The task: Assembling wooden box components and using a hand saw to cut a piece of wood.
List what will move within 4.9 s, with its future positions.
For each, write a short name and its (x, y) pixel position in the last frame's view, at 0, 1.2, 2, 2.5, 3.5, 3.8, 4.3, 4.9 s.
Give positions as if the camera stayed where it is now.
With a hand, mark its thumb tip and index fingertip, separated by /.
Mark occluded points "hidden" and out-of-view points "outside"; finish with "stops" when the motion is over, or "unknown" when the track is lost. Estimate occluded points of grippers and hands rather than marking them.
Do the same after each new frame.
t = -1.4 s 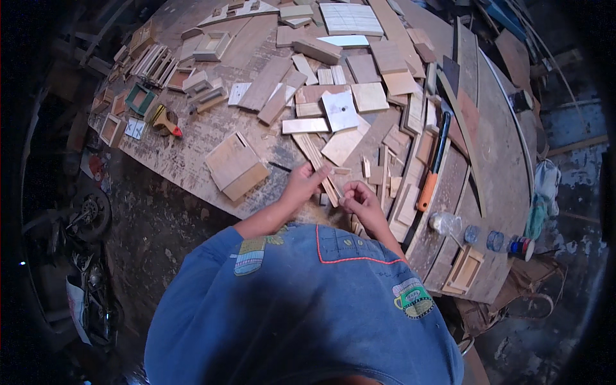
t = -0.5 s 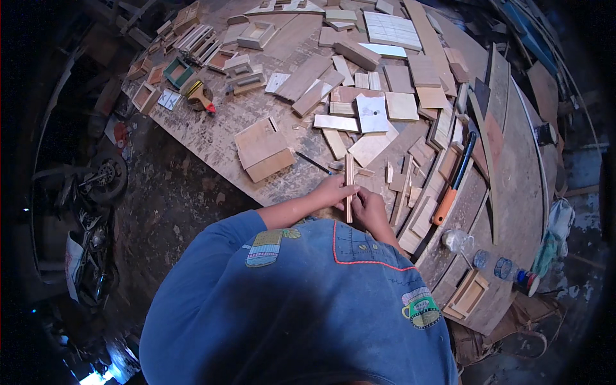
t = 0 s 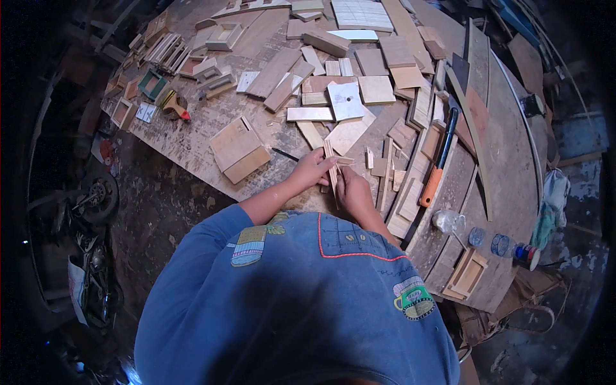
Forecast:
long pale wood strip: (333, 173) (354, 162) (341, 161) stops
left hand: (334, 156)/(334, 159) (355, 154)/(358, 152) (236, 164)/(228, 141) (242, 164)/(236, 144) (236, 167)/(231, 147) (237, 169)/(231, 148) (208, 161)/(205, 153) (225, 163)/(217, 148)
right hand: (339, 177)/(340, 173) (363, 165)/(351, 168) (298, 157)/(298, 145) (281, 151)/(281, 142) (293, 152)/(294, 144) (277, 145)/(275, 141) (255, 144)/(262, 132) (258, 146)/(264, 132)

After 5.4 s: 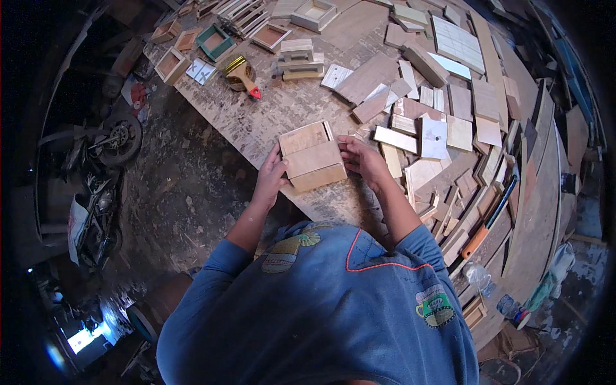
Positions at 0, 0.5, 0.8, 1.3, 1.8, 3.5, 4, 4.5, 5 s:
small house-shaped wooden box: (313, 156) (293, 159) (284, 159) stops
left hand: (287, 162)/(281, 143) (266, 168)/(266, 161) (263, 163)/(265, 165) (269, 158)/(280, 161) (272, 160)/(283, 161) (266, 161)/(279, 162) (268, 160)/(280, 161) (259, 154)/(269, 157) (257, 152)/(266, 153)
right hand: (346, 148)/(339, 139) (317, 164)/(313, 150) (296, 168)/(301, 150) (295, 153)/(311, 144) (295, 156)/(315, 141) (297, 156)/(312, 143) (304, 154)/(313, 144) (384, 210)/(387, 205) (424, 213)/(432, 215)

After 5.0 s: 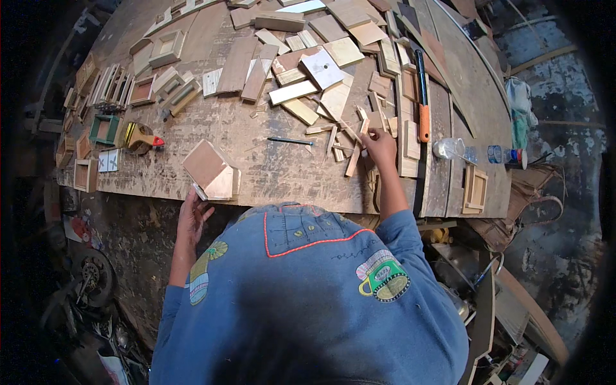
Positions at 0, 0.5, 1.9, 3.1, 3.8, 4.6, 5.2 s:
long pale wood strip: (345, 126) (332, 119) (332, 119) (311, 93) (335, 120) stops
reddish-brown wood strip: (355, 154) (361, 133) (353, 161) (354, 143) (372, 126) (381, 109) (381, 109)
short thin wood strip: (332, 141) (332, 141) (332, 141) (332, 141) (332, 141) (341, 145) (361, 142)
left hand: (190, 189)/(201, 186) (190, 190)/(200, 186) (151, 194)/(152, 184) (325, 106)/(309, 92) (326, 113)/(321, 104) (335, 154)/(334, 142) (353, 150)/(349, 138)
right hand: (363, 134)/(372, 131) (342, 150)/(354, 150) (341, 133)/(345, 122) (343, 167)/(357, 169) (369, 150)/(370, 154) (359, 148)/(354, 133) (359, 154)/(362, 155)

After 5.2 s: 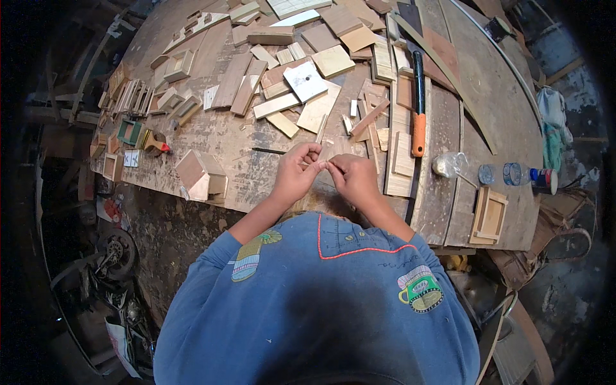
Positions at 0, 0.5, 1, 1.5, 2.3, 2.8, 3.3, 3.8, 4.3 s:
short thin wood strip: (322, 155) (305, 130) (323, 148) (301, 161) (221, 224) (252, 216) (285, 178) (293, 156) (277, 166)
hand saw with black and orange handle: (419, 86) (419, 86) (419, 86) (419, 86) (419, 86) (419, 86) (419, 86) (424, 73) (376, 113)
left hand: (323, 164)/(322, 151) (304, 134)/(308, 126) (321, 145)/(323, 133) (303, 165)/(306, 159) (218, 224)/(208, 203) (247, 218)/(248, 208) (281, 182)/(285, 178) (288, 159)/(294, 150) (271, 171)/(278, 163)
right hand: (328, 168)/(333, 169) (350, 156)/(346, 145) (334, 148)/(322, 157) (314, 177)/(312, 168) (246, 230)/(252, 224) (278, 217)/(282, 212) (392, 159)/(403, 148) (416, 92)/(429, 87) (383, 169)/(378, 158)

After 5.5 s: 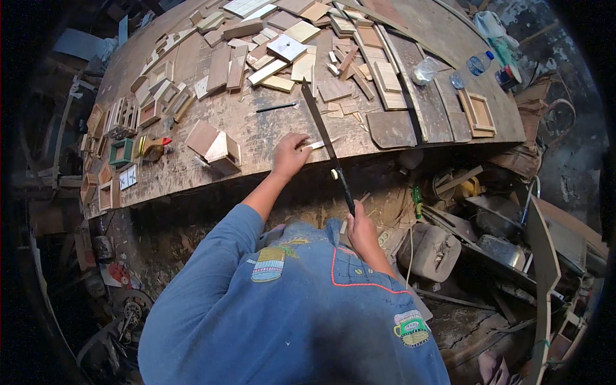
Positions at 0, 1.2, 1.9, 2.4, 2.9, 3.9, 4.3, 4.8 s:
hand saw with black and orange handle: (337, 170) (330, 179) (325, 183) (324, 182) (323, 179) (325, 189) (322, 171) (322, 171)
left hand: (304, 146)/(304, 135) (307, 156)/(306, 147) (307, 155)/(306, 149) (310, 151)/(310, 145) (307, 152)/(309, 150) (310, 153)/(312, 150) stops
right hand: (350, 215)/(355, 201) (348, 218)/(351, 206) (340, 222)/(343, 211) (340, 223)/(343, 213) (335, 219)/(338, 210) (336, 228)/(340, 218) (331, 211)/(336, 202) (330, 212)/(334, 203)

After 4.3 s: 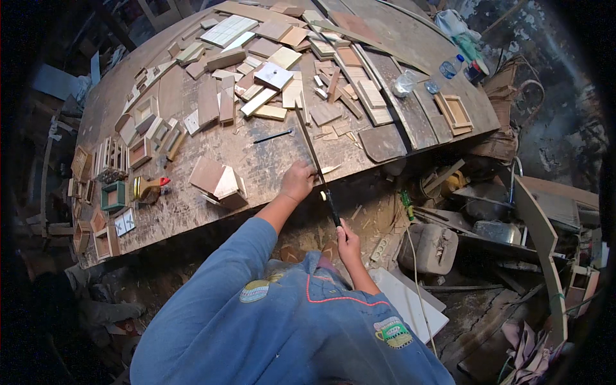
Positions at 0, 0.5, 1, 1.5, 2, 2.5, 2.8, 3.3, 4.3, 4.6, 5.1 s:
hand saw with black and orange handle: (326, 192) (326, 192) (334, 197) (334, 206) (328, 204) (324, 197) (326, 192) (336, 213) (330, 216) (328, 213) (335, 233)
right hand: (339, 228)/(340, 219) (338, 229)/(339, 219) (347, 233)/(347, 225) (346, 243)/(346, 232) (340, 244)/(341, 235) (337, 235)/(339, 226) (338, 230)/(335, 221) (348, 249)/(348, 239) (341, 254)/(343, 245) (340, 251)/(343, 241) (343, 265)/(344, 256)

